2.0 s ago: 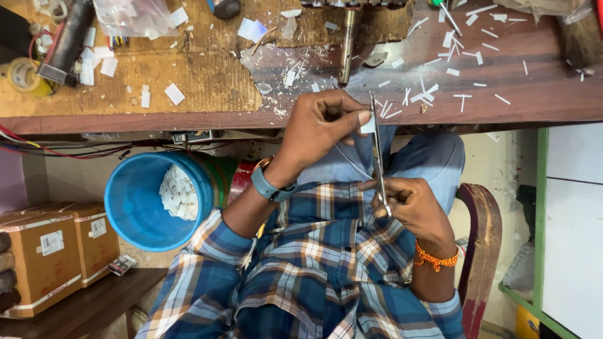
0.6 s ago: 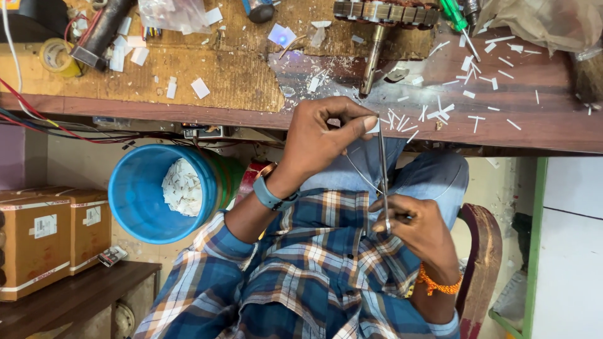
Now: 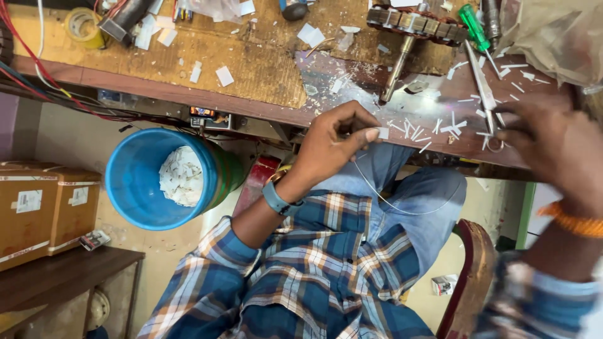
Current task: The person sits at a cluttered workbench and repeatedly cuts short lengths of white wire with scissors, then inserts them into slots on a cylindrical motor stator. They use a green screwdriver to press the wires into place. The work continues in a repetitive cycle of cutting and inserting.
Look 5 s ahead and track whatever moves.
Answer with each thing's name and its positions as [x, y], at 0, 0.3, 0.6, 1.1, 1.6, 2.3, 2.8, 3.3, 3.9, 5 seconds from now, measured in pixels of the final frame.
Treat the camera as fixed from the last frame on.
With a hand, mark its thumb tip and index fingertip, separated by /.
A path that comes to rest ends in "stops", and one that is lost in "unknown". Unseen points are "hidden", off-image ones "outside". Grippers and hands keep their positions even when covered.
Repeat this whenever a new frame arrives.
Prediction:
steel scissors: [486, 97] [485, 97] [485, 97] [490, 107] [456, 177] [415, 183] [497, 111] [523, 109] stops
small white insulation paper piece: [382, 134] [404, 155] [409, 163] [410, 153] [410, 145] [407, 142] [393, 146] [404, 151] [420, 142] [423, 136]
left hand: [375, 133]/[373, 131] [388, 159]/[398, 150] [400, 173]/[412, 153] [403, 150]/[413, 147] [406, 142]/[410, 138] [403, 138]/[406, 138] [387, 142]/[388, 141] [399, 147]/[401, 145] [409, 140]/[411, 136] [417, 138]/[421, 128]
right hand: [494, 130]/[499, 108] [411, 169]/[412, 154] [414, 167]/[444, 134] [492, 146]/[513, 131] [415, 214]/[416, 194] [397, 230]/[394, 208] [506, 148]/[506, 120] [407, 153]/[416, 145] [424, 142]/[426, 138] [426, 133]/[437, 135]

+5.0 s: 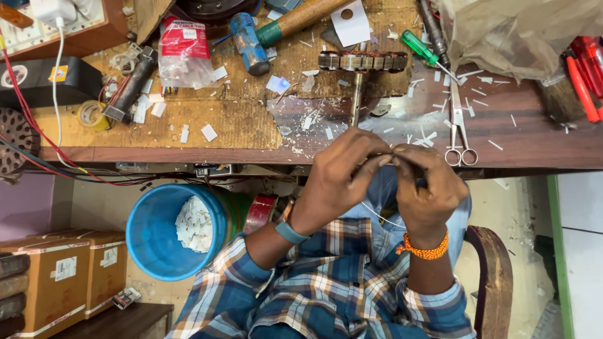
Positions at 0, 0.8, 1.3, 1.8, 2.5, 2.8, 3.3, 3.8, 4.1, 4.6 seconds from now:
small white insulation paper piece: [391, 155] [390, 160] [385, 167] [372, 181] [389, 74] [383, 80] [385, 79] [392, 75] [391, 74] hidden
motor stator with steel shaft: [363, 61] [363, 61] [363, 61] [363, 61] [363, 61] [367, 64] [372, 67] stops
left hand: [384, 159]/[384, 149] [379, 163]/[376, 162] [377, 170]/[377, 158] [360, 184]/[366, 175] [367, 91]/[376, 44] [369, 78]/[379, 39] [379, 84]/[387, 48] [387, 83]/[395, 44] [381, 87]/[392, 45] [366, 88]/[384, 48]
right hand: [396, 151]/[405, 152] [394, 157]/[398, 152] [389, 169]/[397, 165] [380, 181]/[383, 181] [399, 74]/[402, 70] [397, 79]/[391, 76] [392, 79]/[395, 78] [397, 84]/[394, 76] [400, 84]/[393, 76] [388, 74]/[387, 69]

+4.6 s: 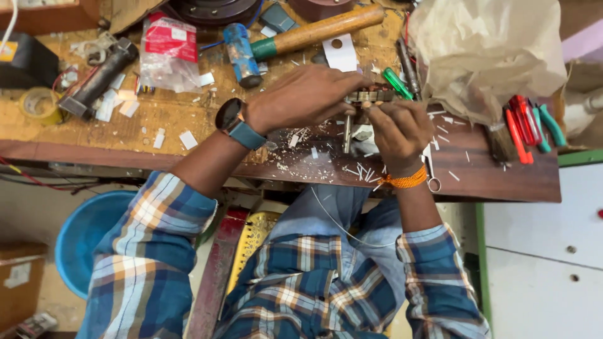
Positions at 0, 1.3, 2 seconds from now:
left hand: [350, 113]/[370, 80] [354, 111]/[341, 90] [340, 126]/[330, 73]
right hand: [372, 104]/[373, 99] [361, 107]/[369, 88] [388, 105]/[390, 82]

